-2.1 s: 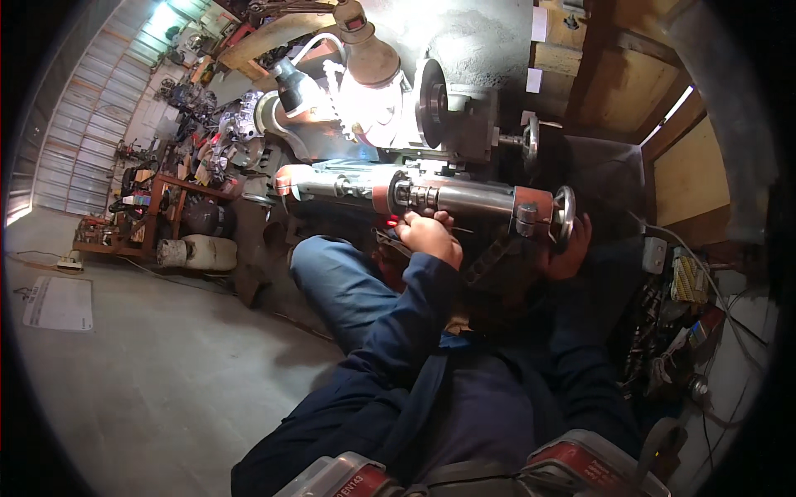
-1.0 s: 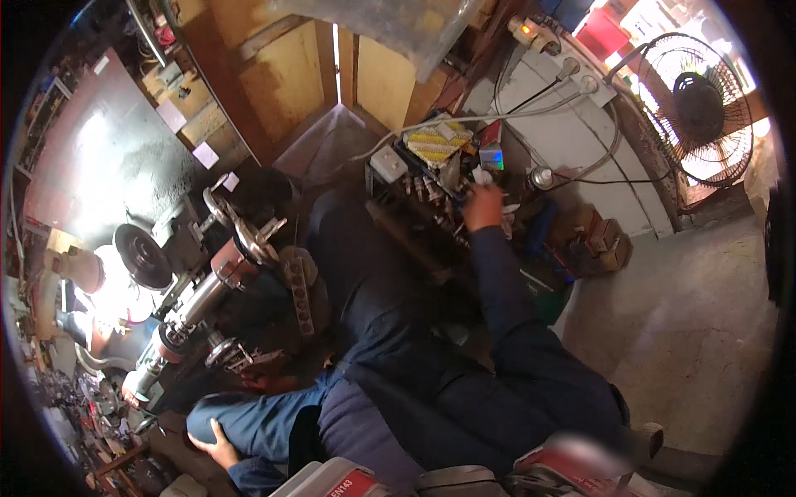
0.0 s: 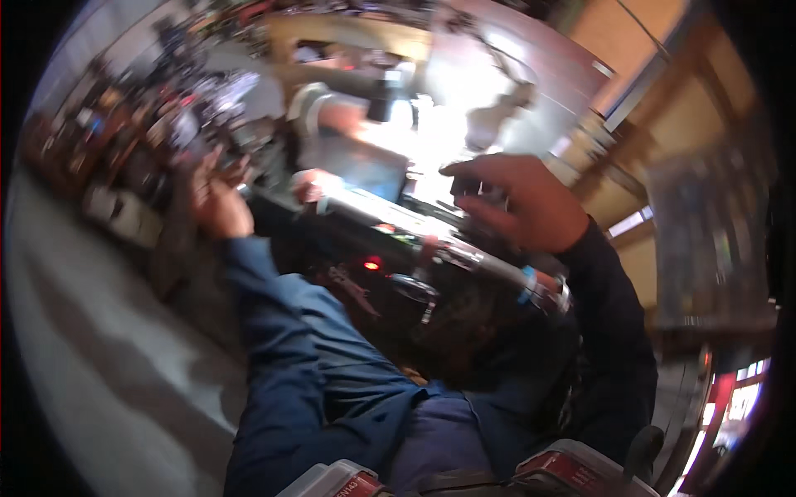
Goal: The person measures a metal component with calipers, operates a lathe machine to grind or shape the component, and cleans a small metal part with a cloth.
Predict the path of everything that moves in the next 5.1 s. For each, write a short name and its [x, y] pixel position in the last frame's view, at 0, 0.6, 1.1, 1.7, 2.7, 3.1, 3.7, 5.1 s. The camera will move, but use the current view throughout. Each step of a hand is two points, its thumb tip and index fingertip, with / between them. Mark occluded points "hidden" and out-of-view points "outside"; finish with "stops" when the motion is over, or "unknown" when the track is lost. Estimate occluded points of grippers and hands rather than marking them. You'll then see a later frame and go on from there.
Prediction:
dark metal hand tool: [470, 186] [280, 160] [282, 158] [284, 159] hidden hidden hidden hidden
left hand: [215, 173]/[215, 159] [261, 178]/[276, 177] [290, 170]/[310, 168] [288, 159]/[314, 157] [304, 160]/[311, 180] [286, 174]/[299, 172] [279, 176]/[287, 173] [235, 200]/[230, 194]
right hand: [466, 206]/[452, 175] [284, 192]/[291, 176] [307, 204]/[311, 200] [293, 196]/[309, 192] [404, 242]/[411, 214] [398, 245]/[408, 223] [400, 243]/[410, 226] [631, 301]/[639, 300]

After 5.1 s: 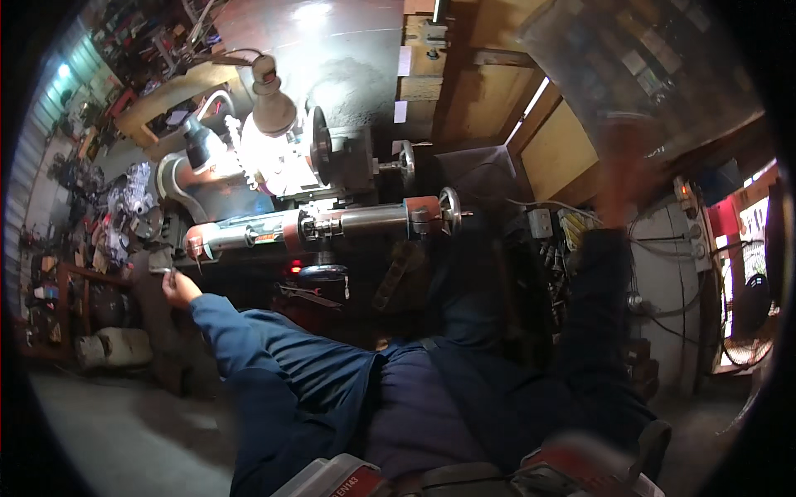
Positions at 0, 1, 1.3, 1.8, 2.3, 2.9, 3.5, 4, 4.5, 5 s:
short steel camshaft with bearings: hidden hidden [511, 233] [461, 294] [457, 284] [460, 278] [461, 270] [463, 258] [465, 244] [463, 245]
white cloth rag: hidden [600, 311] [600, 311] [596, 302] [614, 319] [568, 338] [564, 256] [484, 243] [496, 260] [499, 241]
left hand: [177, 267]/[173, 265] [283, 300]/[261, 284] [466, 251]/[470, 245] [462, 275]/[472, 280] [460, 267]/[467, 278] [464, 258]/[476, 268] [464, 244]/[480, 247] [475, 223]/[468, 199] [461, 230]/[471, 205] [448, 232]/[452, 208]
right hand: [568, 180]/[578, 175] [505, 293]/[509, 302] [507, 243]/[515, 244] [579, 317]/[589, 316] [630, 333]/[632, 328] [564, 344]/[576, 344] [563, 273]/[558, 259] [492, 239]/[479, 212] [513, 231]/[505, 209] [458, 255]/[490, 207]

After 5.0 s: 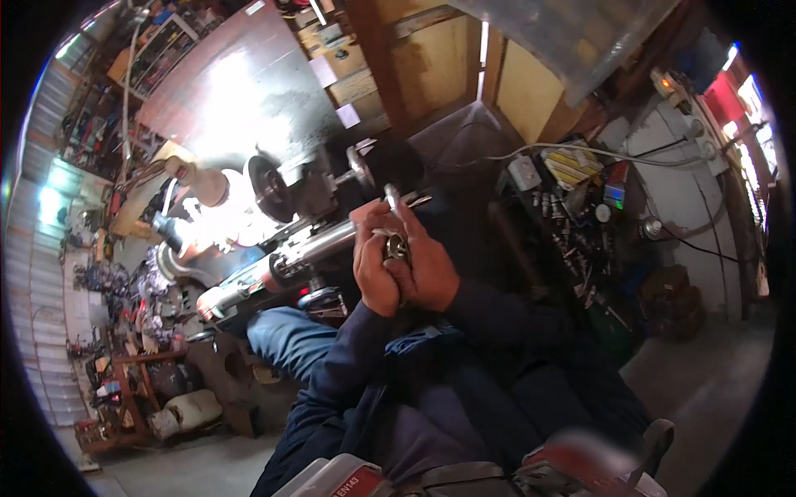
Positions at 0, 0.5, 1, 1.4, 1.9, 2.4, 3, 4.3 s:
short steel camshaft with bearings: [394, 247] [412, 232] [414, 240] [417, 248] [419, 256] [423, 252] hidden [443, 263]
white cloth rag: [414, 237] [404, 218] [427, 249] [413, 273] [451, 273] hidden hidden [565, 227]
left hand: [379, 239]/[378, 212] [385, 216]/[380, 193] [394, 220]/[388, 196] [397, 233]/[403, 200] [389, 235]/[381, 190] [416, 250]/[420, 220] [447, 283]/[450, 256] [434, 258]/[445, 242]
right hand: [386, 262]/[402, 201] [422, 253]/[423, 210] [472, 232]/[465, 194] [412, 240]/[400, 224] [429, 232]/[408, 217] [416, 268]/[424, 240] [435, 278]/[424, 245] [613, 270]/[614, 269]

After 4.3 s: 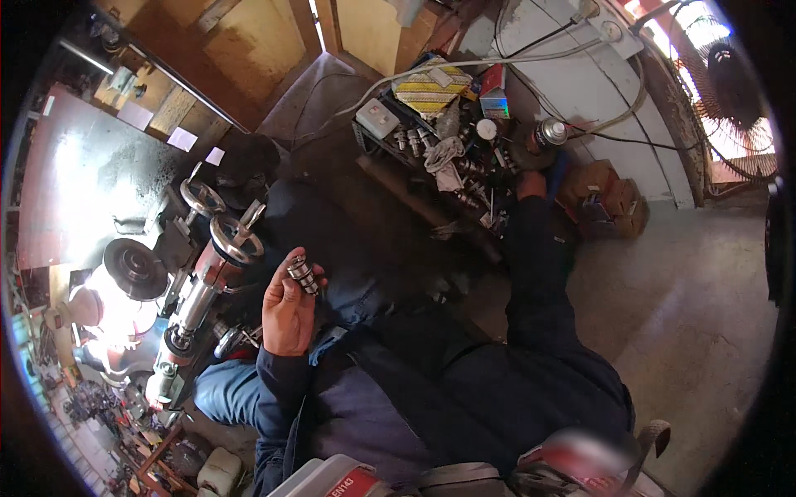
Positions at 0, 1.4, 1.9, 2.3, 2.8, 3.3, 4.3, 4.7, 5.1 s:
short steel camshaft with bearings: [303, 276] [252, 323] [251, 325] [243, 326] [264, 314] [267, 310] [403, 195] hidden hidden
L-shaped hex key: hidden [271, 290] [263, 252] [286, 270] [310, 287] [366, 181] hidden hidden hidden
left hand: [288, 279]/[299, 249] [237, 330]/[240, 292] [231, 331]/[244, 291] [228, 334]/[232, 296] [246, 319]/[256, 286] [254, 315]/[259, 285] [343, 258]/[330, 228] [333, 229]/[274, 208] [306, 243]/[282, 238]
right hand: [525, 179]/[526, 178] [257, 313]/[254, 305] [260, 277]/[258, 266] [281, 340]/[252, 318] [289, 283]/[291, 276] [384, 191]/[384, 170] [384, 201]/[390, 188] [442, 170]/[457, 154] [437, 176]/[454, 164]

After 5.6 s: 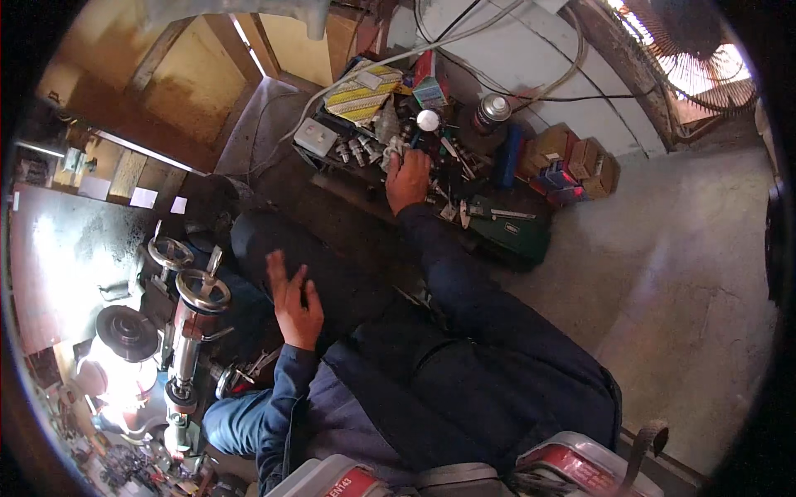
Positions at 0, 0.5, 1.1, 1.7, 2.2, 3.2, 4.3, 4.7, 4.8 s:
short steel camshaft with bearings: hidden hidden [491, 183] [510, 201] hidden hidden [332, 231] [317, 254] [314, 254]
white cloth rag: [396, 152] [341, 239] [325, 253] [339, 280] [347, 279] [325, 275] [285, 262] [307, 298] [307, 296]
small clear plastic bag of parts: [388, 121] [388, 121] [388, 121] [388, 121] [388, 121] [383, 120] [293, 238] [306, 238] [303, 234]
left hand: [300, 280]/[287, 260] [296, 236]/[308, 226] [333, 253]/[317, 222] [349, 269]/[339, 269] [363, 281]/[348, 269] [330, 262]/[331, 255] [291, 252]/[277, 244] [295, 261]/[292, 252] [290, 259]/[284, 252]
right hand: [392, 155]/[400, 151] [342, 202]/[343, 202] [483, 181]/[499, 177] [502, 197]/[516, 198] [408, 130]/[410, 126] [385, 121]/[401, 116] [330, 246]/[320, 232] [319, 270]/[315, 248] [318, 268]/[313, 244]

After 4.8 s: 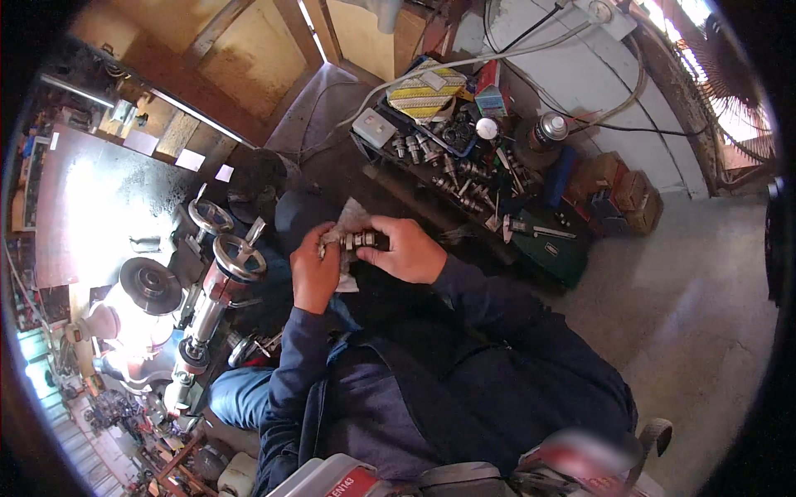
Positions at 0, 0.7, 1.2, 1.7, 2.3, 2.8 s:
short steel camshaft with bearings: [359, 240] [358, 276] [354, 271] [353, 274] [352, 277] [346, 279]
white cloth rag: [345, 280] [318, 270] [321, 277] [322, 281] [341, 312] [339, 323]
small clear plastic bag of parts: [351, 219] [338, 222] [331, 233] [314, 258] [324, 261] [326, 256]
left hand: [334, 241]/[328, 232] [324, 254]/[316, 245] [334, 260]/[318, 256] [334, 265]/[332, 264] [330, 277]/[335, 274] [329, 276]/[330, 272]
right hand: [362, 254]/[361, 230] [364, 289]/[348, 270] [364, 294]/[348, 280] [357, 283]/[346, 260] [351, 289]/[361, 277] [354, 279]/[358, 266]

